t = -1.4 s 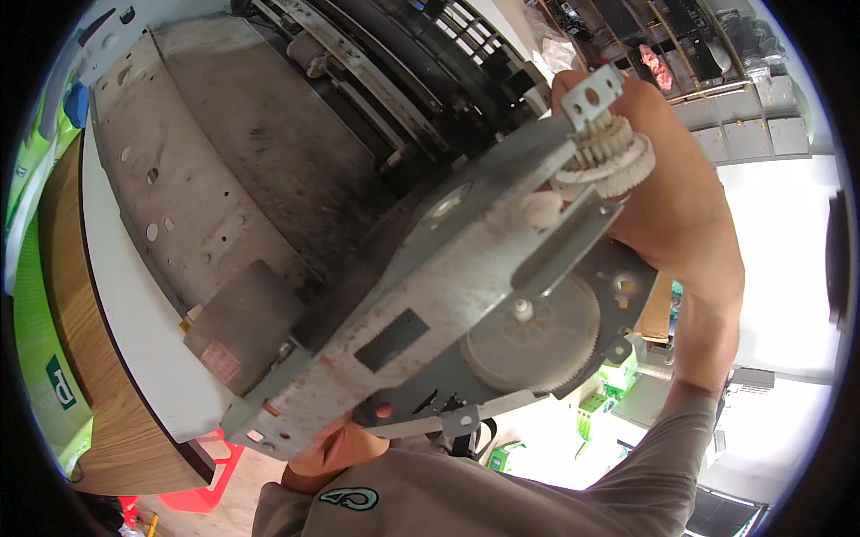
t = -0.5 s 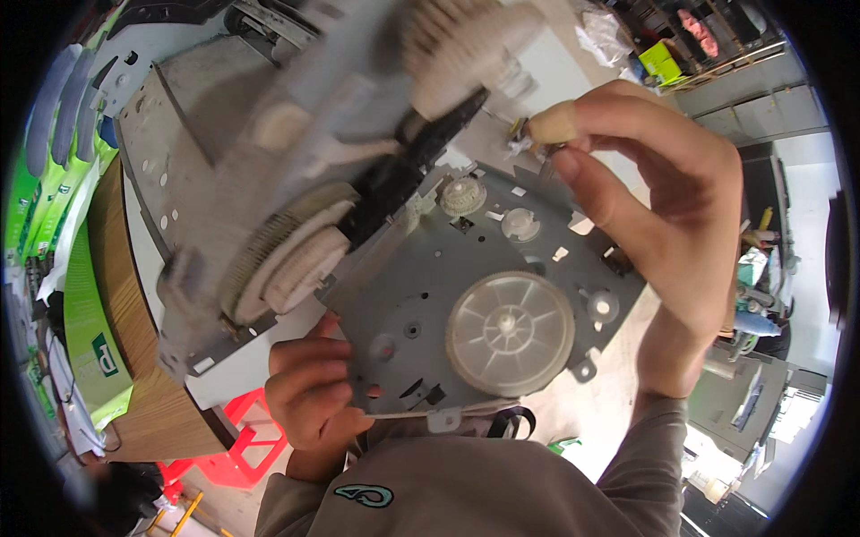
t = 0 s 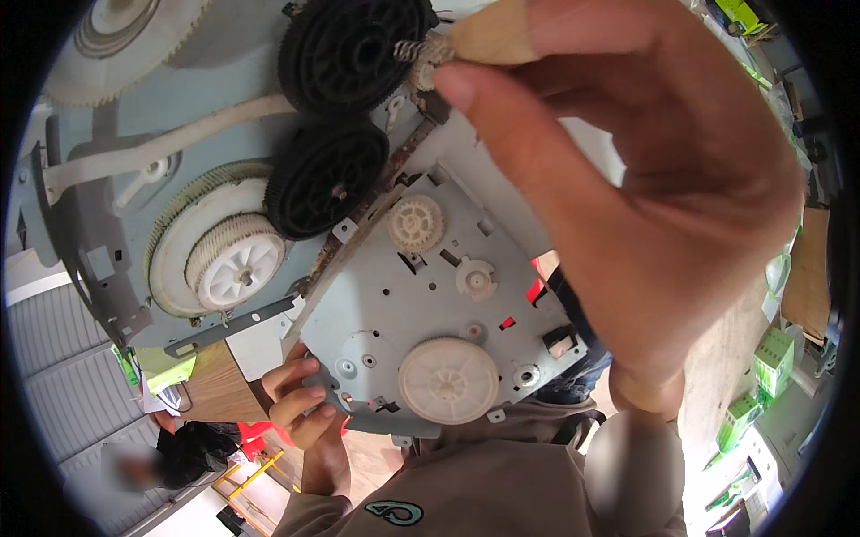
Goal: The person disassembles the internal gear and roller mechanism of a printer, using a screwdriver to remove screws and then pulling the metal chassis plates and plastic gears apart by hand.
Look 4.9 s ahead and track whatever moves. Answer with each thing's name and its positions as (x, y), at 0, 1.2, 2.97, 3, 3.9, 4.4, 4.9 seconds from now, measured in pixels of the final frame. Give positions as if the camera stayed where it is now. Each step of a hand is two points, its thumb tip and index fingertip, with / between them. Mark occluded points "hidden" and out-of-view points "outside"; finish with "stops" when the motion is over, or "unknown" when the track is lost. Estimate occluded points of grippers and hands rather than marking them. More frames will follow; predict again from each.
metal plate with white gears: (437, 309) (447, 310) (476, 316) (485, 313) hidden hidden hidden
small plastic gear with spring: (427, 60) (440, 47) hidden hidden hidden hidden hidden
left hand: (348, 403)/(332, 409) (365, 387)/(350, 396) (358, 377)/(346, 394) (363, 375)/(351, 391) (410, 395)/(341, 377) (408, 395)/(333, 377) (408, 395)/(325, 379)
right hand: (500, 92)/(519, 31) (442, 73)/outside (591, 297)/(723, 136) (603, 285)/(724, 120) unknown

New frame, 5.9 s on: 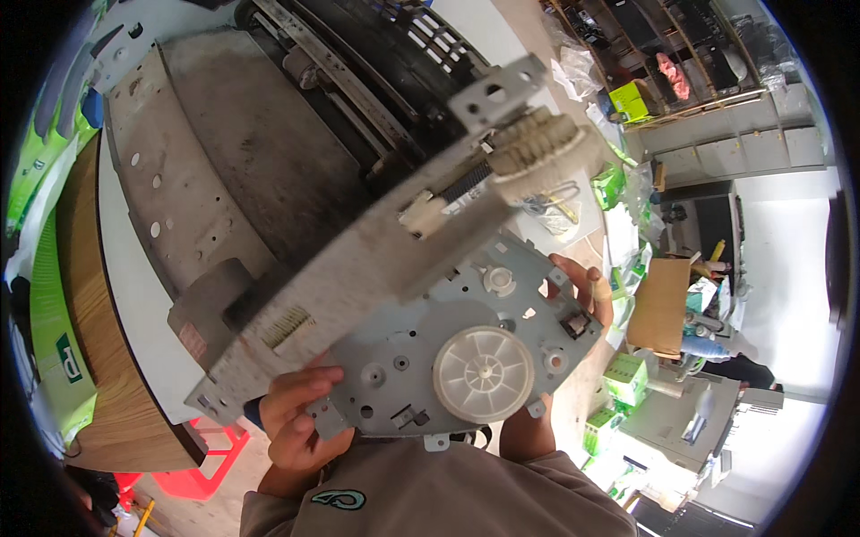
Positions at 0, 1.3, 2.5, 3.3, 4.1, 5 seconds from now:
printer chassis with gears and rollers: (322, 181) (322, 181) (322, 181) (322, 181) (322, 181) (262, 114)
metal plate with white gears: (450, 342) (419, 295) (409, 305) (399, 301) (446, 304) (650, 64)
small plastic gear with spring: hidden hidden (476, 175) outside hidden hidden
left hand: (353, 417)/(301, 416) (320, 411)/(293, 394) (342, 379)/(310, 347) (330, 378)/(308, 358) (356, 376)/(338, 358) (263, 339)/(190, 312)
right hand: (557, 313)/(591, 268) (533, 272)/(566, 220) (464, 200)/(506, 164) outside (558, 328)/(549, 285) (692, 134)/(675, 108)

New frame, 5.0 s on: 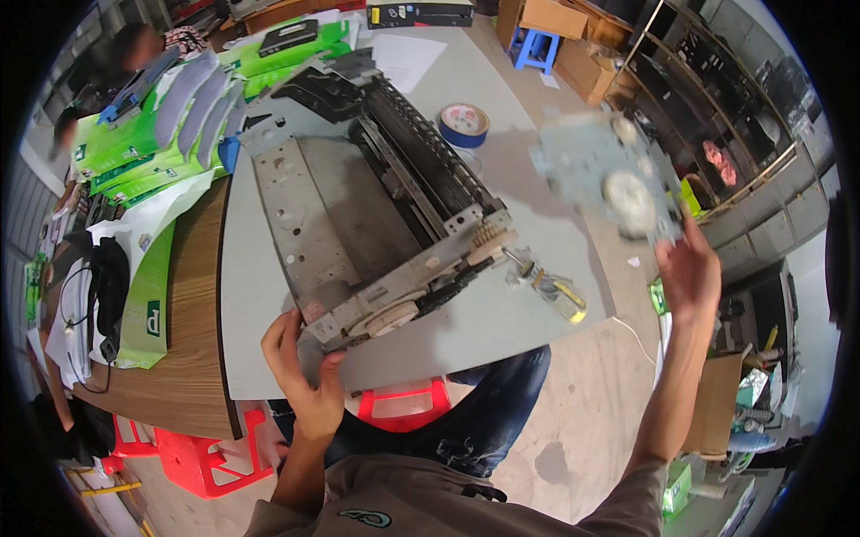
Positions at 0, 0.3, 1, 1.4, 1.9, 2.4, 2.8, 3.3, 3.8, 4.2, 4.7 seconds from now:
printer chassis with gears and rollers: (370, 208) (363, 205) (370, 219) (370, 220) (380, 232) (380, 240) (385, 246) (387, 247) (384, 252) (382, 252) (375, 249)
metal plate with white gears: (607, 175) (500, 82) (494, 104) stops
left hand: (338, 351)/(295, 315) (333, 349)/(279, 315) (333, 343)/(300, 323) (329, 339)/(290, 319) (330, 339)/(291, 322) (334, 337)/(299, 321) (337, 341)/(301, 323) (342, 343)/(306, 324) (344, 345)/(306, 326) (342, 349)/(303, 328) (366, 407)/(350, 381)
right hand: (688, 220)/(676, 201) (547, 99)/(545, 98) (557, 188)/(566, 162) (560, 252)/(586, 218) (595, 236)/(622, 216) (588, 227)/(612, 207) (406, 345)/(475, 286) (375, 326)/(441, 285) (416, 383)/(518, 295) (486, 368)/(529, 305) (460, 374)/(461, 344)

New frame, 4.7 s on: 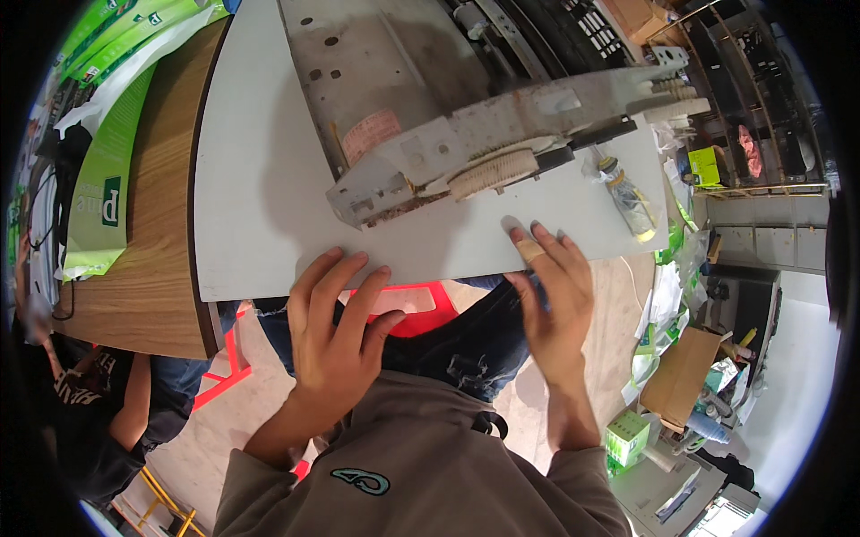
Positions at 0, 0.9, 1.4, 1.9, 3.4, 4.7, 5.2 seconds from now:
left hand: (387, 310)/(374, 273) (412, 299)/(420, 260) (466, 333)/(468, 275) (494, 360)/(494, 325) (561, 321)/(555, 229) (451, 321)/(441, 260) (558, 396)/(584, 336)
right hand: (512, 274)/(526, 236) (507, 303)/(545, 229) (526, 335)/(575, 277) (524, 349)/(549, 290) (641, 318)/(643, 281) (514, 353)/(577, 288) (658, 262)/(693, 237)

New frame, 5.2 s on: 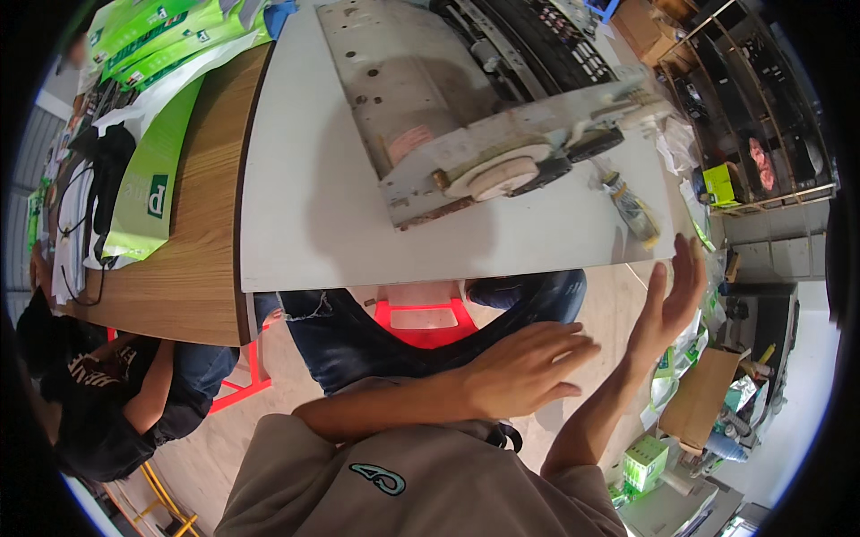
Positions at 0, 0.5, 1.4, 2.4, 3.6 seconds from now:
printer chassis with gears and rollers: (470, 94) (470, 94) (485, 114) (490, 121) (497, 116)
screwdriver with yellow handle: (629, 207) (633, 227) (617, 372) (596, 384) (600, 394)
left hand: (571, 394)/(594, 334) (409, 251)/(373, 208) (480, 254)/(483, 229) (483, 270)/(487, 221) (487, 231)/(481, 192)
right hand: (661, 264)/(693, 239) (638, 252)/(662, 231) (634, 403)/(640, 346) (613, 411)/(620, 355) (616, 415)/(626, 360)

